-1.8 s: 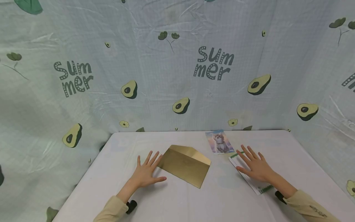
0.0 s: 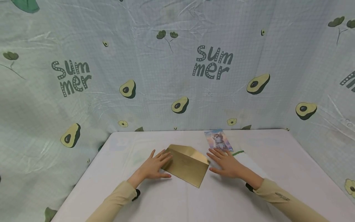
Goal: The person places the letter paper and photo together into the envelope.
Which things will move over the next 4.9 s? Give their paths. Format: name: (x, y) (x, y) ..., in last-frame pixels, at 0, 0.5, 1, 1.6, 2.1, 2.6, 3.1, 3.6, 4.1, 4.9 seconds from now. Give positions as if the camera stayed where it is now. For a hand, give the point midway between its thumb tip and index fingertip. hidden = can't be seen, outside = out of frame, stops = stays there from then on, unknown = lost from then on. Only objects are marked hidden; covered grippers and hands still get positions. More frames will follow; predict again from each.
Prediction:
right hand: (206, 161) (199, 160) (198, 164) (198, 165) (199, 167) (199, 167) (199, 167) (205, 160) (217, 149) (223, 139)

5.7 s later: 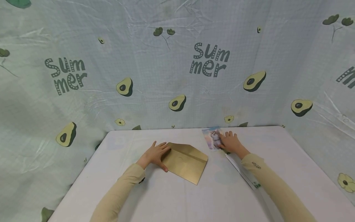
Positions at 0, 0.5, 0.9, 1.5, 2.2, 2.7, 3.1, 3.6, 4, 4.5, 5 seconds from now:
cat photo: (215, 138) (214, 135) (213, 136) (216, 135) (215, 134) (212, 133) (203, 139) (200, 143) (196, 146) (191, 148) (190, 151)
right hand: (217, 141) (218, 138) (219, 134) (224, 133) (226, 133) (225, 132) (217, 135) (212, 137) (209, 140) (203, 141) (201, 145)

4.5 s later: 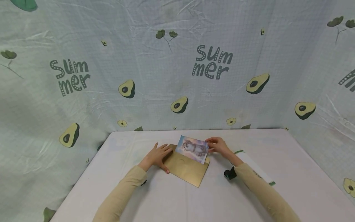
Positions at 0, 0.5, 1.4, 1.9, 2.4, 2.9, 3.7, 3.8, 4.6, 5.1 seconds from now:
cat photo: (192, 150) (192, 153) (190, 157) stops
right hand: (205, 143) (203, 147) (200, 155) (198, 159) (197, 161) (195, 160) (198, 158) (200, 157) (239, 164) (254, 171)

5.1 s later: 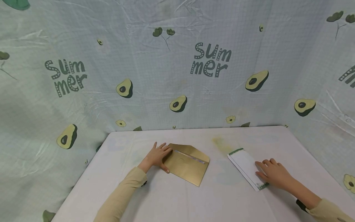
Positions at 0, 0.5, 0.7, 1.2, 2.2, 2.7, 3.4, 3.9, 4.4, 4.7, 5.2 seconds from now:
white letter paper with green borders: (249, 169) (249, 169) (249, 169) (249, 168) (247, 164) (248, 161) (245, 161) (237, 151) (224, 146) (215, 149) (216, 147)
right hand: (254, 169) (252, 173) (252, 173) (253, 172) (263, 163) (265, 161) (261, 158) (254, 150) (241, 141) (230, 141) (228, 137)

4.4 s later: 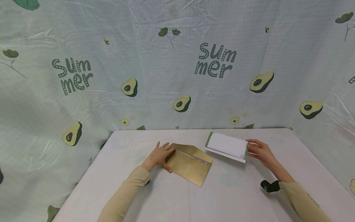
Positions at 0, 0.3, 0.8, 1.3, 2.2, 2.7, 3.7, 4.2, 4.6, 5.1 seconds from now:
white letter paper with green borders: (227, 147) (218, 150) (219, 148) (211, 152) (194, 151) (192, 152) (190, 155) stops
right hand: (244, 143) (234, 142) (231, 138) (222, 140) (206, 144) (203, 149) (199, 156) (192, 151) (193, 155) (191, 157)

